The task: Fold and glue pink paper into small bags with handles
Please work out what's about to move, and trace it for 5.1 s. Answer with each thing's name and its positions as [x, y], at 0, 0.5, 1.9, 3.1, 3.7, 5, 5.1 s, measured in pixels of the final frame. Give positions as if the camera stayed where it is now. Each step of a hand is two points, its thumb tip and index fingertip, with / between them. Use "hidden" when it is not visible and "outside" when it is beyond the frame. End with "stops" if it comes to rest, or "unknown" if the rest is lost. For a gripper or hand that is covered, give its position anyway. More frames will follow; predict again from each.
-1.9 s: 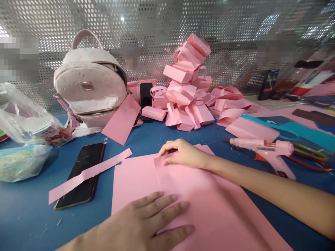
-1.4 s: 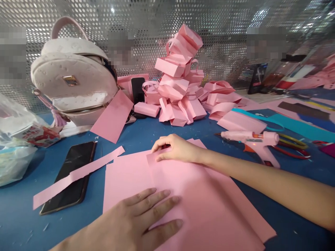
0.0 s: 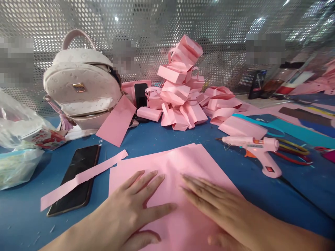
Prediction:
creased pink paper sheet: [186, 208] [189, 210] [187, 218] [187, 219] [186, 217] [188, 217] [187, 213]
left hand: [160, 242]/[178, 207] [159, 241]/[179, 209] [156, 239]/[176, 212] [157, 241]/[180, 213] [156, 239]/[179, 214] [158, 246]/[182, 218] [159, 247]/[181, 215]
right hand: [206, 239]/[185, 190] [198, 197]/[189, 161] unknown

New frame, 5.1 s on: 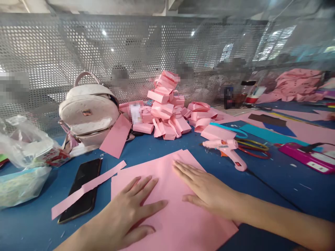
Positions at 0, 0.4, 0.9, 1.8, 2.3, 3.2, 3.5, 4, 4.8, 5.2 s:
creased pink paper sheet: [174, 202] [175, 195] [176, 206] [171, 204] [171, 207] [169, 185] [168, 183] [179, 201] [172, 195] [173, 197]
left hand: [153, 229]/[168, 202] [156, 227]/[169, 197] [154, 234]/[168, 201] [141, 186]/[135, 160] [126, 162]/[129, 164] [129, 172]/[129, 163] [143, 182]/[144, 181] [142, 187]/[150, 185] [155, 187]/[154, 177] [153, 194]/[151, 178]
right hand: [182, 198]/[173, 169] [177, 179]/[173, 154] [166, 181]/[156, 159] [170, 155]/[170, 155] [205, 143]/[202, 149] [179, 161]/[175, 160] [187, 163]/[180, 160] [187, 170]/[177, 174] [167, 183]/[167, 171] [168, 187]/[168, 171]

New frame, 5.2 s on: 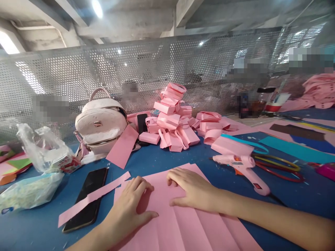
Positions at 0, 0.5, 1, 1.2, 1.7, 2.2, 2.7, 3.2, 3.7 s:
creased pink paper sheet: [175, 220] [172, 219] [174, 206] [179, 214] [179, 212] [177, 213] [176, 214] [175, 212] [171, 201]
left hand: [154, 213]/[153, 194] [145, 185]/[143, 185] [140, 180]/[141, 173] [148, 191]/[150, 182] [144, 186]/[148, 179] [145, 184]/[147, 182] [145, 186]/[148, 188] [144, 187]/[146, 186] [136, 177]/[137, 175]
right hand: [171, 206]/[171, 187] [171, 186]/[179, 189] [172, 176]/[174, 179] [170, 190]/[166, 180] [168, 182]/[166, 175] [170, 169]/[176, 176] [171, 170]/[181, 175] [171, 167]/[171, 167] [171, 168]/[181, 176]

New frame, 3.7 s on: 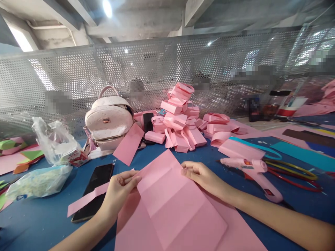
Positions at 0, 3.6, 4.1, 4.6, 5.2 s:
creased pink paper sheet: [179, 201] [167, 189] [167, 184] [168, 196] [168, 194]
plastic tissue pack: [40, 183] hidden hidden [65, 170] [52, 185]
right hand: [179, 168]/[189, 176] [183, 172]/[188, 183] [184, 173]/[186, 183] [183, 173]/[193, 186] [182, 175]/[183, 179]

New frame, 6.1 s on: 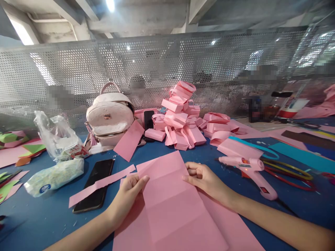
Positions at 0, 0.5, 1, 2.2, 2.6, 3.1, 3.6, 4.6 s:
creased pink paper sheet: [173, 206] [175, 209] [174, 206] [172, 203] [166, 192] [163, 184] [160, 175] [158, 176]
left hand: [148, 173]/[136, 191] [152, 177]/[141, 194] [153, 181]/[141, 198] [148, 175]/[136, 191] [141, 172]/[130, 190] [137, 167]/[126, 185] [141, 163]/[134, 174] [132, 169]/[128, 170]
right hand: [181, 177]/[181, 176] [183, 168]/[192, 180] [184, 169]/[191, 175] [182, 174]/[200, 185] [181, 176]/[202, 188] [180, 176]/[201, 184] [181, 176]/[197, 185] [182, 172]/[200, 187]

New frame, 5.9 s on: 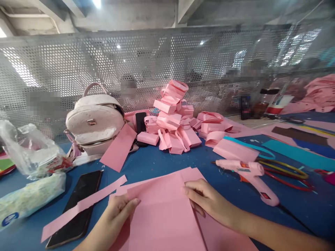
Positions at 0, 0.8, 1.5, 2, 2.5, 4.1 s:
creased pink paper sheet: [163, 220] [165, 220] [160, 217] [158, 216] [163, 229] [185, 220]
left hand: [140, 196]/[127, 219] [141, 203]/[138, 220] [130, 186]/[123, 204] [128, 191]/[137, 174] [130, 194]/[135, 186] [153, 202]/[145, 221]
right hand: [179, 187]/[196, 206] [183, 181]/[200, 201] [178, 190]/[181, 193] [180, 195]/[179, 191] [181, 199]/[179, 196] [217, 197]/[205, 186]

